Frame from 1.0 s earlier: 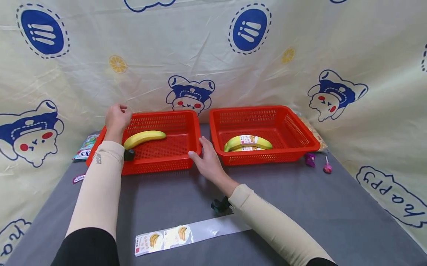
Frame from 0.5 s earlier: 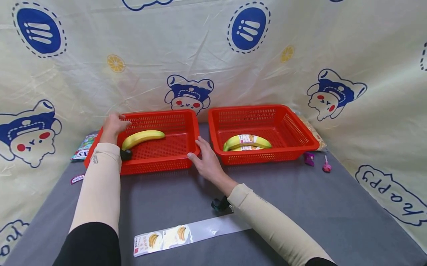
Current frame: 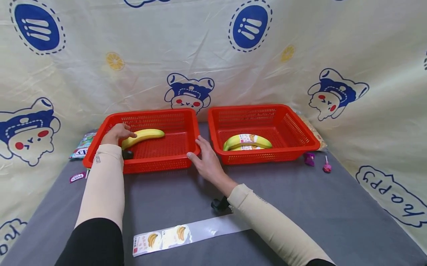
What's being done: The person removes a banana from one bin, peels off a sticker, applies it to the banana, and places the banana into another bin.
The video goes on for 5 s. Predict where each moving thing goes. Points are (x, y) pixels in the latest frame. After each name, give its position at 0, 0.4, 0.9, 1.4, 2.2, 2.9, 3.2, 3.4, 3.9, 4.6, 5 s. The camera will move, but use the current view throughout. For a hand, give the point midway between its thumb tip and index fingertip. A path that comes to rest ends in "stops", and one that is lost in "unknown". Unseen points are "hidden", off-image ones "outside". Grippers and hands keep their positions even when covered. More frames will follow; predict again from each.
yellow banana: (142, 135) (141, 135) (145, 135) (142, 130) (148, 103) (154, 162) (151, 184) (155, 189) (173, 188) (203, 188) (205, 188)
left hand: (142, 133) (144, 138) (146, 140) (143, 133) (144, 111) (147, 165) (146, 186) (150, 192) (166, 190) (200, 187) (203, 187)

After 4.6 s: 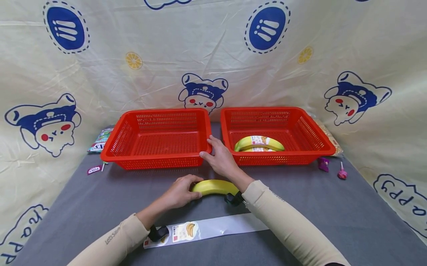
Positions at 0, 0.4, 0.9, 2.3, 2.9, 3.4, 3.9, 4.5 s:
long white sticker backing strip: (212, 228) (212, 228) (212, 228) (217, 224) (220, 224) stops
left hand: (210, 186) (214, 186) (200, 188) (185, 229) (189, 226) stops
right hand: (212, 146) (212, 146) (213, 152) (202, 223) (206, 222) stops

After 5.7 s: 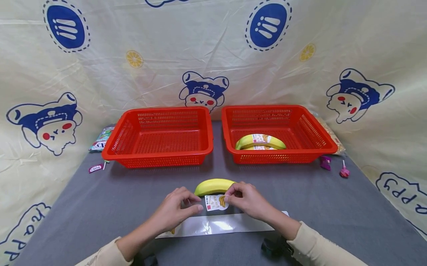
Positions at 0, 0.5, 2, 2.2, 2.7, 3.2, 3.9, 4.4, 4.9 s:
white banana label sticker: (217, 202) (220, 199) (223, 184) stops
left hand: (209, 204) (220, 198) (224, 183) stops
right hand: (232, 198) (236, 195) (238, 185) (238, 185) (238, 186) (239, 185) (234, 184) stops

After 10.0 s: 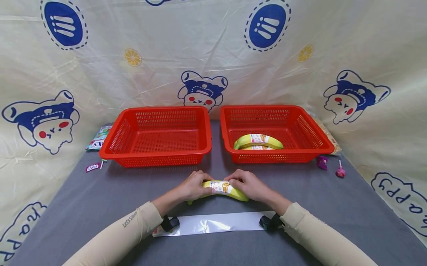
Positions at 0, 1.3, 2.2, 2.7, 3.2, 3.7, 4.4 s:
left hand: (222, 186) (222, 187) (222, 187) (218, 186) (212, 188) stops
right hand: (233, 182) (228, 182) (228, 184) (234, 186) (234, 186) (235, 187) (276, 157)

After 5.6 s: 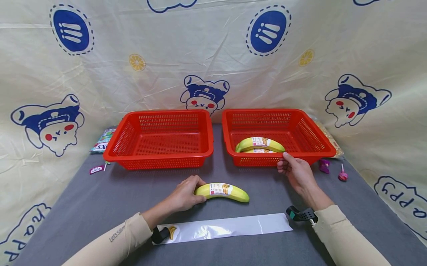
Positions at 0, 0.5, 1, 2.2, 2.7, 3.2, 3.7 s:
yellow banana: (220, 190) (234, 166) (256, 137) (270, 145) (264, 146) stops
white banana label sticker: (221, 189) (234, 166) (255, 135) (270, 143) (266, 146) stops
left hand: (213, 191) (225, 169) (245, 140) (263, 144) (259, 148) stops

